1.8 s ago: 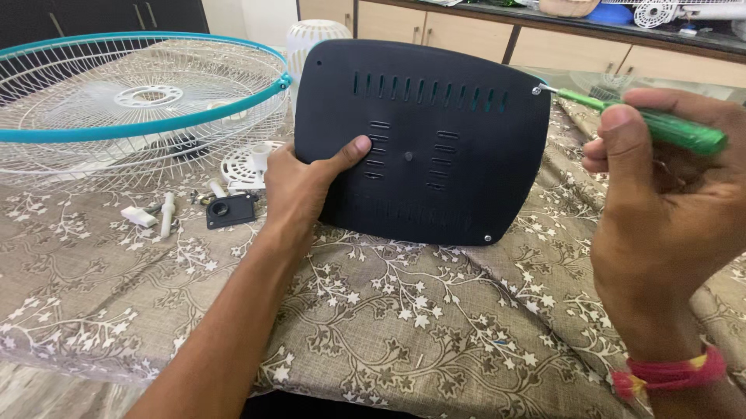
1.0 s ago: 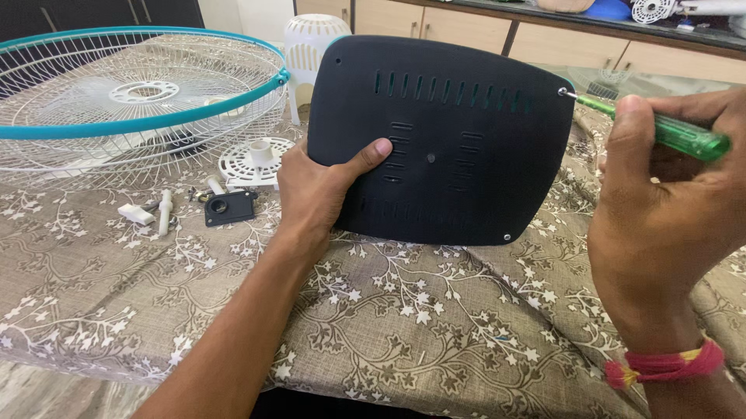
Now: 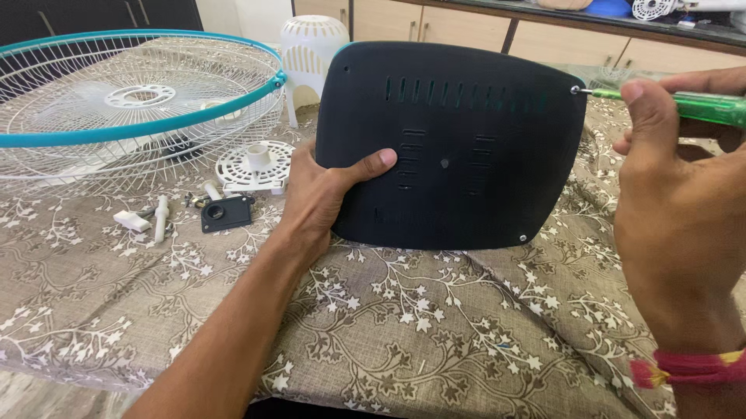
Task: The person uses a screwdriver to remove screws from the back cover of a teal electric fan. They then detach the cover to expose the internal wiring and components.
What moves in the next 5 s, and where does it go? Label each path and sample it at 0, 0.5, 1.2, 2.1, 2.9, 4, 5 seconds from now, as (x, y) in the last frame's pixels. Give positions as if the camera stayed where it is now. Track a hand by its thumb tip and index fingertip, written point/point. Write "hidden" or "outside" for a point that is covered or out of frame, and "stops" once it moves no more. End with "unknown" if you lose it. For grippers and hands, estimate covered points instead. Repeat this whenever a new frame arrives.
green screwdriver: (674, 105) (666, 101) (640, 130) (665, 97) (652, 91) (650, 99) (643, 90)
left hand: (390, 166)/(366, 148) (392, 167)/(369, 145) (397, 177)/(374, 146) (355, 139)/(370, 172) (355, 126)/(372, 178) (354, 128)/(368, 179) (367, 130)/(377, 180)
right hand: (648, 119)/(656, 104) (644, 105)/(642, 104) (613, 119)/(608, 127) (642, 111)/(652, 106) (639, 131)/(642, 110) (663, 125)/(649, 108) (638, 116)/(649, 91)

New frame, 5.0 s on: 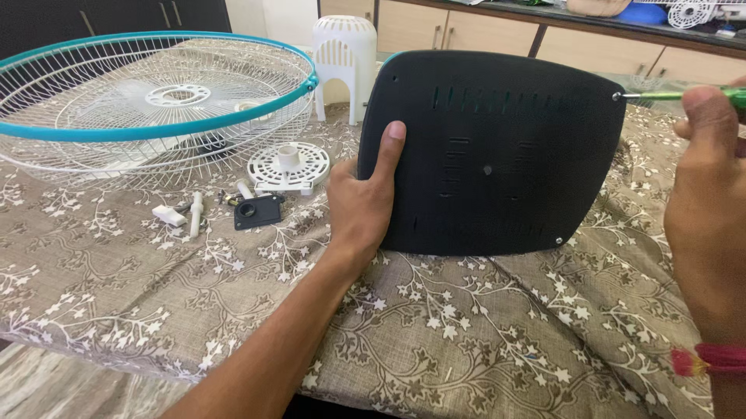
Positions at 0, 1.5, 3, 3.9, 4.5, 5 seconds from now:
green screwdriver: (690, 97) (690, 104) (711, 97) (714, 103) (721, 101) (719, 110)
right hand: (684, 124)/(696, 98) (713, 125)/(695, 127) (738, 114)/(718, 110) (721, 148)/(717, 113) (741, 129)/(730, 109) (739, 106)/(740, 69)

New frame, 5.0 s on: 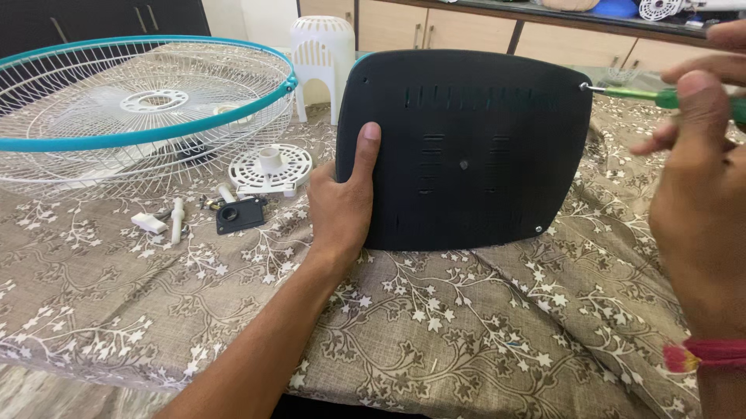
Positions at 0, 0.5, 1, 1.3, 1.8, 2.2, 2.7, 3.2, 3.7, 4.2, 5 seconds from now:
teal fan base with black cover: (463, 150) (466, 151) (466, 151) (465, 150) (466, 152) (465, 150) (467, 151) (467, 150) (467, 151) (456, 147) (448, 144)
green screwdriver: (670, 99) (679, 96) (679, 94) (673, 96) (674, 98) (672, 94) (681, 101) (680, 101) (735, 153) (600, 191) (652, 151)
left hand: (374, 133)/(384, 186) (377, 132)/(386, 182) (377, 133)/(385, 186) (376, 133)/(385, 186) (378, 134)/(385, 187) (377, 133)/(386, 186) (378, 133)/(386, 185) (378, 133)/(386, 187) (377, 133)/(387, 181) (351, 125)/(370, 176) (333, 121)/(359, 174)
right hand: (687, 95)/(687, 59) (715, 74)/(689, 107) (682, 128)/(697, 105) (695, 111)/(692, 107) (675, 115)/(684, 101) (689, 125)/(683, 111) (679, 124)/(686, 112) (682, 118)/(675, 110) (739, 102)/(699, 117) (612, 205)/(595, 181) (653, 154)/(650, 143)

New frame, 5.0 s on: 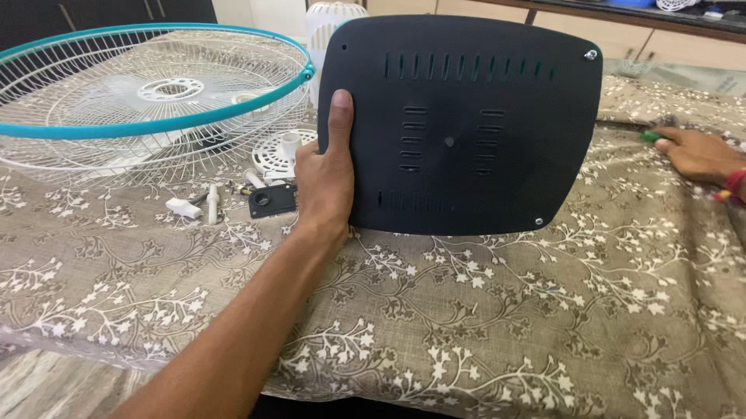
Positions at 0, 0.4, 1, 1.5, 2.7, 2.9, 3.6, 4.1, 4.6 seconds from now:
teal fan base with black cover: (457, 126) (451, 137) (453, 134) (463, 134) (465, 135) (466, 133) (472, 135) stops
green screwdriver: (653, 137) (663, 102) (638, 80) (648, 50) (656, 59) (643, 68) (461, 152) (410, 184) (441, 195)
left hand: (340, 101)/(364, 158) (344, 106)/(366, 159) (349, 109)/(368, 160) (365, 123)/(382, 158) (369, 125)/(385, 166) (368, 125)/(384, 168) (387, 139)/(377, 134) (302, 169)/(303, 167) (191, 153)/(198, 151)
right hand: (654, 140)/(651, 130) (655, 109)/(655, 119) (580, 66)/(601, 105) (601, 78)/(601, 84) (603, 71)/(591, 72) (598, 58)/(588, 68) (401, 146)/(387, 145) (361, 199)/(371, 171) (392, 211)/(406, 203)

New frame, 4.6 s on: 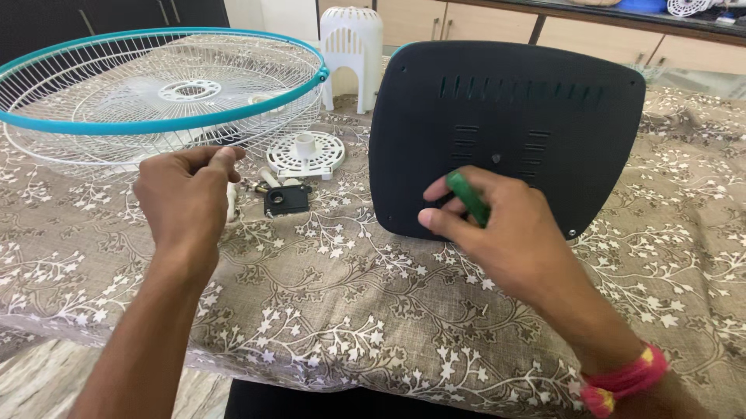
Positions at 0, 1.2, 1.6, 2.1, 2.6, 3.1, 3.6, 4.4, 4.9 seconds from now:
teal fan base with black cover: (505, 142) (513, 145) (510, 144) (512, 144) (524, 146) (518, 148) stops
green screwdriver: (471, 200) (641, 273) (633, 272) (637, 270) (636, 266) (638, 264) (640, 261) (646, 260) (632, 257)
small silver screw: (572, 233) (572, 233) (582, 231) (587, 231) (595, 231) (593, 228) stops
left hand: (231, 158)/(236, 157) (446, 208)/(398, 184) (450, 212)/(403, 173) (452, 219)/(409, 167) (451, 235)/(431, 189) (444, 246)/(435, 185) (440, 250)/(431, 181) (441, 250)/(429, 186) (442, 249)/(426, 187)
right hand: (423, 215)/(435, 208) (646, 266)/(644, 276) (642, 271)/(626, 266) (643, 269)/(634, 267) (645, 266)/(648, 272) (637, 258)/(634, 256) (636, 266)/(627, 249) (635, 261)/(645, 259) (639, 253)/(640, 260)

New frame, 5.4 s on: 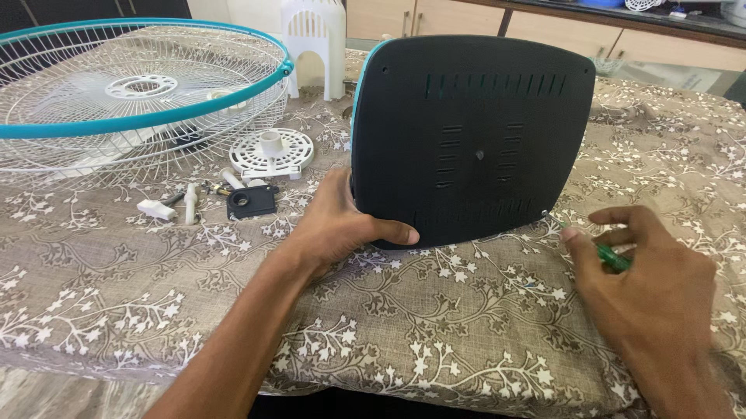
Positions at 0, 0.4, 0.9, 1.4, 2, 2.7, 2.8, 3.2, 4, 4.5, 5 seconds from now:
green screwdriver: (598, 249) (600, 245) (591, 243) (603, 248) (588, 244) (587, 243) (588, 245) (588, 246) (586, 243) (582, 240) (576, 241)
right hand: (581, 237)/(603, 232) (592, 244)/(596, 235) (599, 240)/(609, 237) (587, 247)/(608, 241) (606, 238)/(610, 246) (603, 238)/(603, 247) (603, 240)/(602, 248) (604, 244)/(605, 252) (597, 247)/(603, 238) (598, 245)/(595, 262) (574, 261)/(597, 261)

